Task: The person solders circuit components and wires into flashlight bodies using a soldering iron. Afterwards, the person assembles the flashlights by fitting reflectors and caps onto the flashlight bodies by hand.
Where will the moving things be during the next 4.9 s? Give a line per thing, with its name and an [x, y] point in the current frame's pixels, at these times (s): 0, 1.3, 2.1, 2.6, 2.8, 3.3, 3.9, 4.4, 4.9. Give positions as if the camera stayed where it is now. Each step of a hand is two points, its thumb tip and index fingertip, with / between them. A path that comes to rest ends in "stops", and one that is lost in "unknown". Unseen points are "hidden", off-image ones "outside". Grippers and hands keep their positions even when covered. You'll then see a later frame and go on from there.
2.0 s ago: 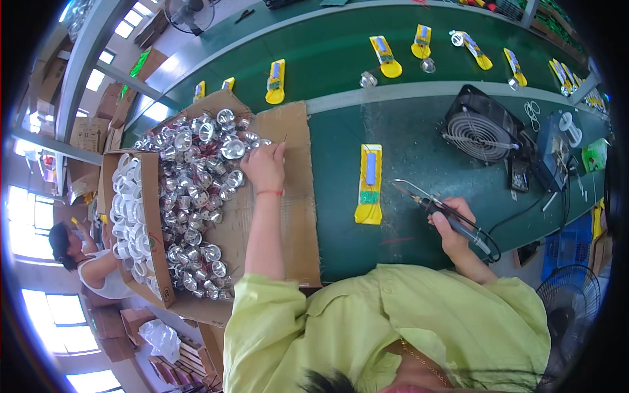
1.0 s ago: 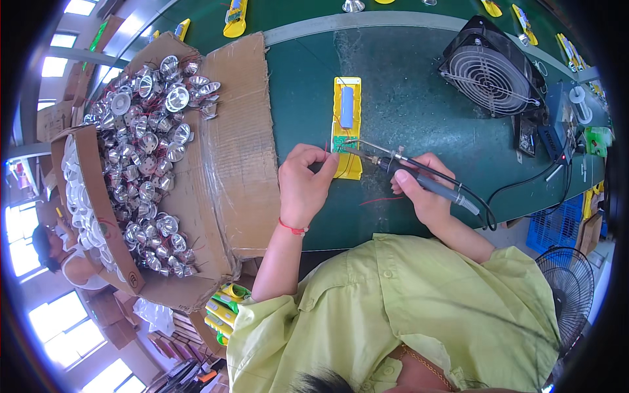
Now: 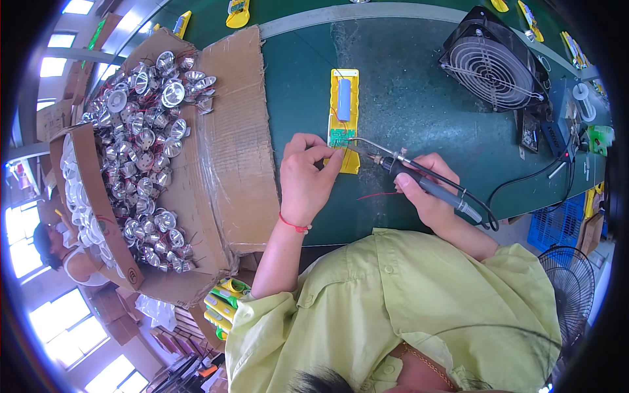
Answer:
soldering iron: [423, 182] [450, 151] [448, 156] [412, 169] [414, 169] [417, 167] [418, 166] [420, 168] [410, 159]
yellow flashlight shell with battery: [238, 12] outside [329, 110] stops
silver reflector with wires: hidden hidden [161, 102] [313, 173] [319, 175] [320, 174] stops
left hand: [337, 154]/[332, 151] [268, 2]/outside [197, 108]/[192, 105] [315, 146]/[312, 148] [321, 144]/[317, 146] [321, 142]/[317, 146] [322, 142]/[318, 146] [322, 141]/[318, 146] [326, 148]/[329, 151]
right hand: [400, 177]/[407, 171] [436, 145]/[441, 142] [435, 150]/[439, 145] [387, 166]/[398, 156] [387, 166]/[398, 156] [392, 162]/[401, 155] [394, 159]/[401, 153] [396, 163]/[404, 154] [384, 152]/[390, 147]

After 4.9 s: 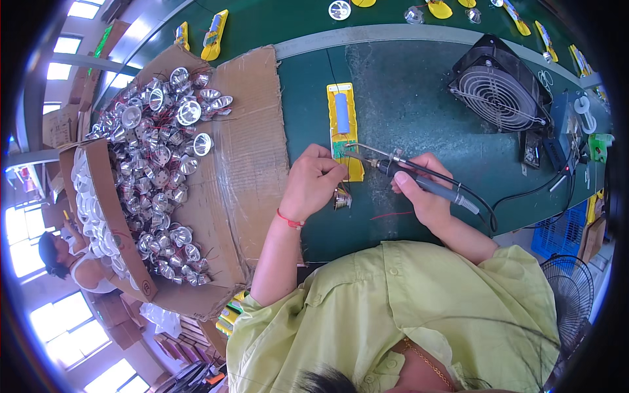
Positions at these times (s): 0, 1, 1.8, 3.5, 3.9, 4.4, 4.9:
soldering iron: [421, 182] [453, 161] [446, 153] [417, 194] [417, 194] [433, 189] [433, 189]
yellow flashlight shell with battery: [344, 132] [343, 87] outside stops
yellow flashlight shell with battery: [214, 35] [214, 35] [320, 102] [337, 136] stops
silver reflector with wires: [342, 198] [342, 138] [351, 14] stops
silver reflector with wires: [201, 144] [201, 144] [201, 144] hidden [316, 179] hidden hidden
left hand: [341, 169]/[343, 171] [332, 115]/[330, 120] [336, 141]/[330, 105] unknown
right hand: [397, 175]/[402, 170] [437, 158]/[442, 153] [436, 152]/[440, 149] [393, 189]/[401, 184] [395, 188]/[401, 182] [410, 179]/[416, 172] [411, 183]/[418, 175]

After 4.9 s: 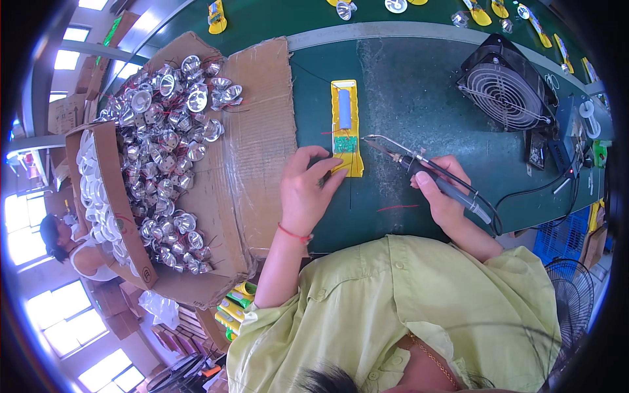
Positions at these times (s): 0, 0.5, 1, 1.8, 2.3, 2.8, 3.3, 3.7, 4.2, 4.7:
soldering iron: [440, 183] [417, 178] [501, 209] [564, 158] hidden hidden hidden hidden hidden hidden
yellow flashlight shell with battery: [346, 128] [346, 128] [347, 128] [354, 66] [310, 22] stops
silver reflector with wires: hidden hidden hidden [335, 118] [286, 53] stops
green and yellow flashlight: hidden hidden hidden hidden [237, 323] [237, 323] [242, 321] [246, 322] [229, 324] [205, 313]
left hand: [337, 165]/[335, 160] [338, 157]/[333, 162] [328, 159]/[324, 164] [332, 91]/[326, 95] [326, 194]/[314, 175] [249, 350]/[238, 349] [257, 340]/[233, 334] [216, 338]/[210, 309] [188, 332]/[181, 312] [175, 331]/[167, 316]
right hand: [418, 177]/[425, 170] [397, 173]/[402, 169] [484, 201]/[492, 196] [513, 181]/[515, 164] [368, 175]/[361, 165] [212, 275]/[207, 271] [225, 320]/[216, 316] [186, 325]/[172, 305] [189, 348]/[177, 347] [123, 286]/[128, 282]

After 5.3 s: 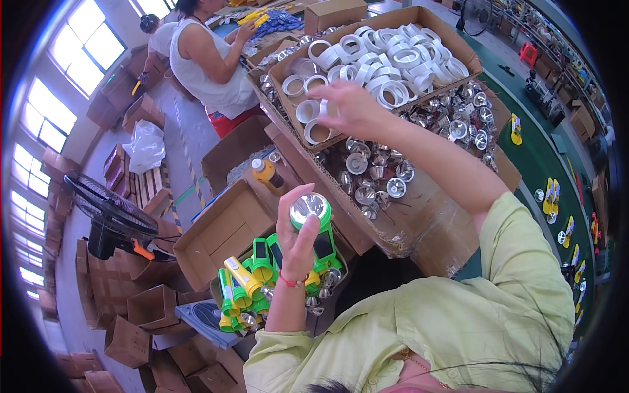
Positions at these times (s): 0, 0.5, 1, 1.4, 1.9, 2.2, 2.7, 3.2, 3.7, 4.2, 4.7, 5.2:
green and yellow flashlight: [318, 236] [334, 253] [350, 254] [356, 221] [338, 211] [330, 257] [309, 241] [244, 221] [257, 212] stops
green and yellow flashlight: hidden hidden hidden hidden hidden hidden hidden [291, 261] [309, 255] [333, 286] [307, 255] [308, 241]
white ring cap: [325, 111] [337, 234] [376, 215] [378, 195] [352, 184] [341, 207] [308, 209] [234, 204] [246, 197] stops
left hand: [314, 216]/[308, 189] [333, 236]/[340, 203] [373, 259]/[364, 220] [371, 246]/[353, 217] [352, 224]/[329, 204] [354, 246]/[344, 230] [320, 239]/[309, 232] [253, 232]/[244, 210] [305, 267]/[306, 235] [331, 258]/[343, 237] [277, 229]/[294, 210] [301, 210]/[295, 190]
right hand: [319, 127]/[319, 108] [355, 260]/[349, 243] [377, 237]/[368, 201] [388, 213]/[372, 195] [355, 212]/[341, 189] [344, 220]/[321, 196] [298, 213]/[293, 200] [329, 282]/[321, 269] [340, 287]/[333, 240] [339, 268]/[321, 231] [306, 112]/[315, 94] [329, 102]/[325, 95]

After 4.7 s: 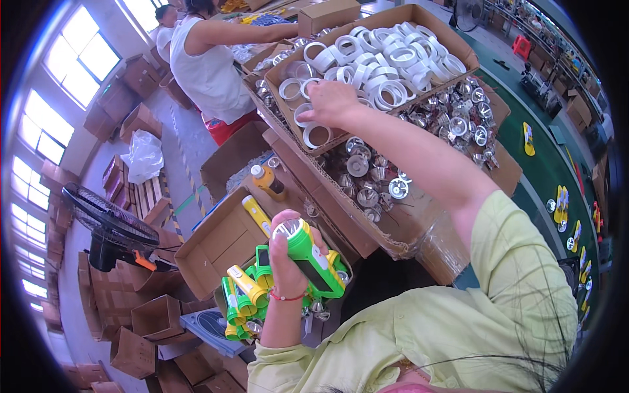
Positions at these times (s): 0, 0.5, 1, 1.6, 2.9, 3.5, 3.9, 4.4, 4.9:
green and yellow flashlight: [313, 260] [312, 245] [317, 245] [307, 245] [377, 355] [392, 371] [328, 309] [227, 234] [225, 262]
white ring cap: hidden hidden hidden [283, 190] outside outside [332, 279] [210, 224] [215, 246]
left hand: [280, 236]/[297, 215] [304, 215]/[297, 195] [325, 228]/[308, 199] [307, 214]/[299, 197] [364, 308]/[365, 286] [355, 309]/[363, 279] [331, 257]/[329, 249] [229, 221]/[229, 223] [265, 284]/[279, 259]
right hand: [305, 115]/[313, 96] [328, 104]/[323, 97] [320, 199]/[308, 183] [313, 178]/[311, 165] [392, 283]/[370, 259] [369, 274]/[341, 258] [312, 230]/[300, 217] [355, 275]/[343, 268] [360, 284]/[348, 279]

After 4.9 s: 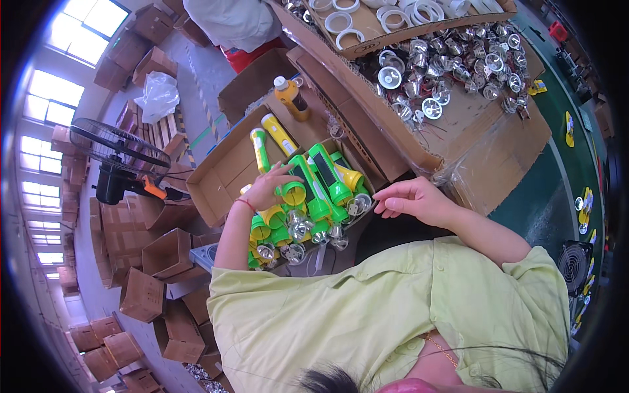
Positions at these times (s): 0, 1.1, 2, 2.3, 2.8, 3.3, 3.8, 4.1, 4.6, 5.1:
green and yellow flashlight: [291, 187] [413, 79] [408, 77] [378, 111] [419, 158] [431, 190] [495, 226] [403, 158] [350, 160] [297, 203]
white ring cap: hidden hidden outside [345, 85] [370, 135] [380, 143] [398, 142] [374, 118] [336, 113] [312, 131]
left hand: [281, 206]/[299, 177] [332, 149]/[340, 125] [333, 120]/[347, 96] [327, 115]/[337, 95] [359, 146]/[364, 114] [349, 130]/[368, 115] [383, 215]/[389, 189] [372, 165]/[348, 134] [350, 154]/[329, 132] [337, 173]/[326, 151]
right hand: [387, 204]/[375, 198] [353, 49]/[349, 25] [385, 19]/[380, 14] [355, 86]/[351, 63] [384, 168]/[377, 140] [379, 176]/[373, 137] [406, 185]/[389, 150] [381, 131]/[366, 110] [348, 115]/[331, 108] [315, 125]/[297, 119]

